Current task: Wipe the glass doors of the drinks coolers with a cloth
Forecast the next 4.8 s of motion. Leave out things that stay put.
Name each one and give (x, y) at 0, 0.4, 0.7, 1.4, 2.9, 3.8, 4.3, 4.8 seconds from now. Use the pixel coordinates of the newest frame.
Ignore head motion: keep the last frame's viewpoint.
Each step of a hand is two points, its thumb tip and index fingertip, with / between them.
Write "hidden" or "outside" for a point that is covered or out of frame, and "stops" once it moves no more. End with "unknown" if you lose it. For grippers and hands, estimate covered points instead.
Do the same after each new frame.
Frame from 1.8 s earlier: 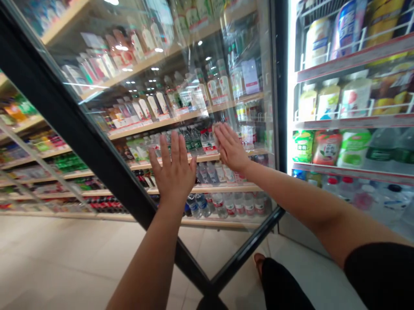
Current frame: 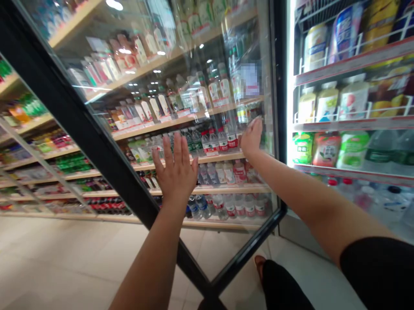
small beige cloth: hidden hidden (238, 158) hidden (246, 149) (256, 153) (230, 168) (259, 152)

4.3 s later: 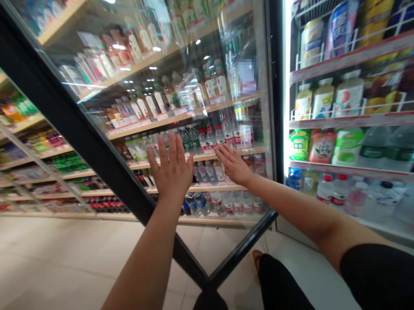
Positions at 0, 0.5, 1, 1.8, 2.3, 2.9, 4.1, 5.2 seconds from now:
small beige cloth: (226, 165) (255, 150) hidden hidden (247, 145) hidden hidden (245, 195)
left hand: (192, 157)/(180, 134) (191, 157)/(180, 134) (191, 159)/(180, 137) (195, 181)/(185, 165) (194, 181)/(184, 164) (191, 179)/(181, 162) (194, 181)/(185, 163) (190, 181)/(183, 163)
right hand: (227, 165)/(216, 153) (252, 140)/(256, 130) (223, 157)/(212, 144) (209, 153)/(197, 139) (249, 130)/(250, 116) (211, 156)/(197, 145) (214, 170)/(203, 157) (249, 182)/(254, 171)

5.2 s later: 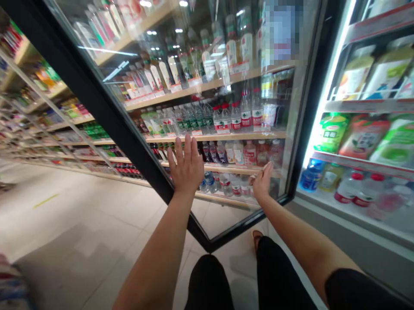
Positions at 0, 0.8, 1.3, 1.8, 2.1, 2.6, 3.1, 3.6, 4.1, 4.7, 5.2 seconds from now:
small beige cloth: (254, 179) (254, 164) (258, 139) (274, 158) (234, 172) (219, 175) (203, 178) (217, 170) (205, 165) (218, 177) (216, 173)
left hand: (200, 157)/(194, 138) (200, 157)/(194, 137) (200, 157)/(193, 137) (201, 158)/(194, 138) (201, 158)/(194, 138) (202, 168)/(195, 147) (206, 190)/(210, 175) (220, 182)/(229, 169) (210, 178)/(212, 163) (215, 189)/(225, 176) (214, 185)/(224, 172)
right hand: (261, 167)/(268, 157) (259, 156)/(265, 142) (265, 130)/(269, 114) (260, 143)/(265, 136) (238, 165)/(238, 149) (193, 142)/(188, 116) (228, 148)/(227, 132) stops

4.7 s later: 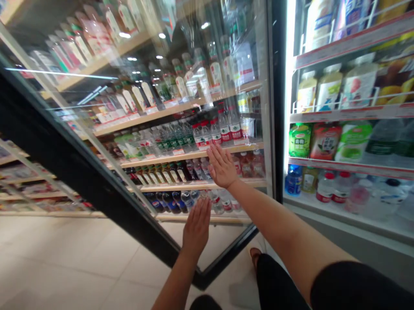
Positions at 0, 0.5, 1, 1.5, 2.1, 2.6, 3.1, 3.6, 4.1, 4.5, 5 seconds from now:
small beige cloth: (202, 201) (200, 197) (198, 191) (199, 180) (172, 178) (195, 169) (162, 181) (198, 163) (191, 168) (180, 165) (207, 179)
left hand: (200, 215)/(210, 199) (199, 212)/(207, 196) (196, 204)/(206, 189) (199, 192)/(211, 180) (182, 197)/(188, 179) (198, 187)/(207, 172) (177, 194)/(175, 176) (199, 177)/(209, 161) (196, 181)/(205, 165) (183, 172)/(173, 154) (185, 180)/(176, 161)

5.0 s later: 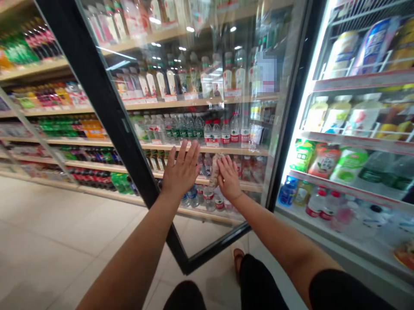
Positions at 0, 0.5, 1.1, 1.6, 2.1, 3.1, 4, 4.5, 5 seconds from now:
small beige cloth: (216, 171) (207, 168) (235, 160) (223, 160) (245, 157) (257, 152) (262, 154) (238, 161) (261, 159)
right hand: (222, 172)/(216, 157) (205, 170)/(210, 151) (241, 144)/(252, 131) (223, 156)/(220, 139) (249, 144)/(255, 131) (258, 141)/(259, 132) (255, 147)/(256, 146) (242, 155)/(242, 140) (261, 146)/(264, 138)

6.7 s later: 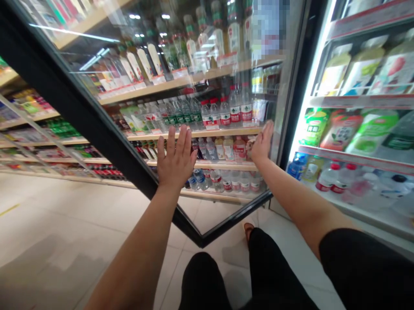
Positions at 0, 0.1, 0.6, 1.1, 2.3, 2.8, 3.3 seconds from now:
small beige cloth: (252, 146) (248, 150) (226, 177) (246, 159) (240, 149) (228, 148) (235, 146)

